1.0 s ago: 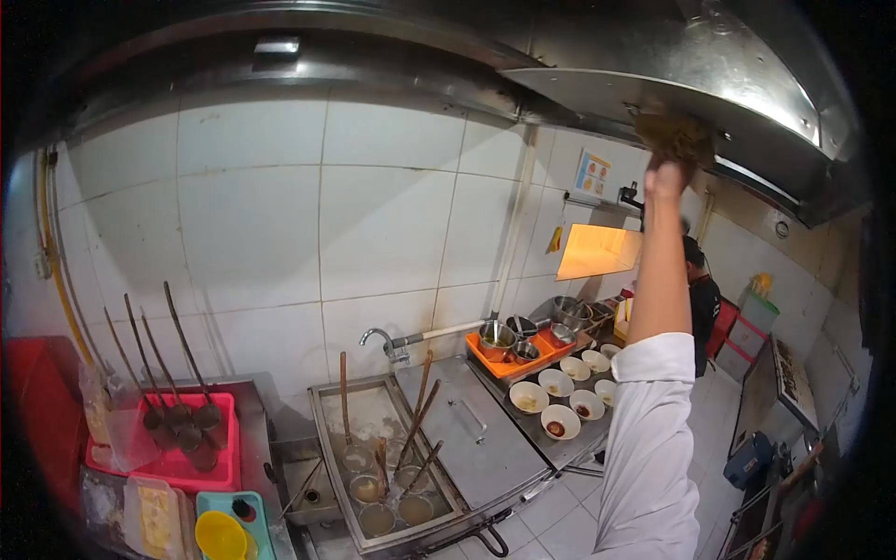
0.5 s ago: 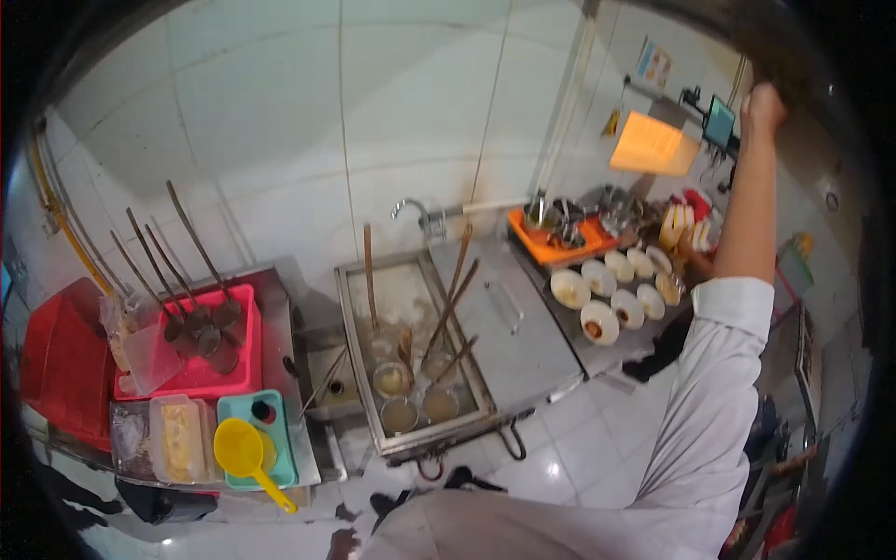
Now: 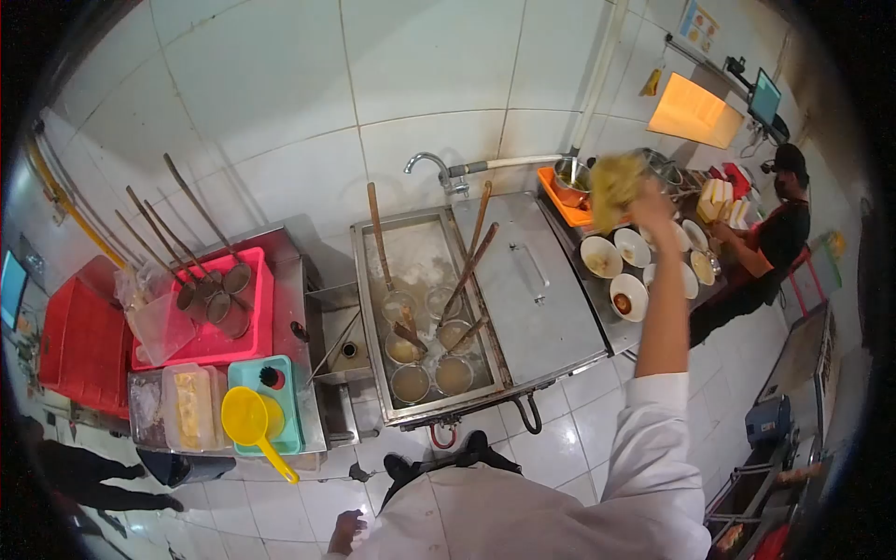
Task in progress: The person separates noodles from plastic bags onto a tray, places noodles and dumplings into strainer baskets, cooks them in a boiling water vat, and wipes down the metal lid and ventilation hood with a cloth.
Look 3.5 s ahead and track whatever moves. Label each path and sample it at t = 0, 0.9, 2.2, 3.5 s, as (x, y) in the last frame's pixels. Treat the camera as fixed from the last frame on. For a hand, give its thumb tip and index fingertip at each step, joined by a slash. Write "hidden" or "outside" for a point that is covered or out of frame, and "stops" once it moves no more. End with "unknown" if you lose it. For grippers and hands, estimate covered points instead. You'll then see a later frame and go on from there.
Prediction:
yellow cloth: (615, 189) (528, 253) (586, 182) (578, 148)
rectangular metal vat lid: (528, 284) (534, 273) (591, 178) (575, 108)
left hand: (359, 509)/(364, 512) (409, 536)/(410, 535) (388, 515)/(390, 515) (398, 539)/(401, 536)
right hand: (632, 201)/(633, 180) (526, 255)/(535, 254) (588, 198)/(591, 186) (589, 164)/(587, 145)

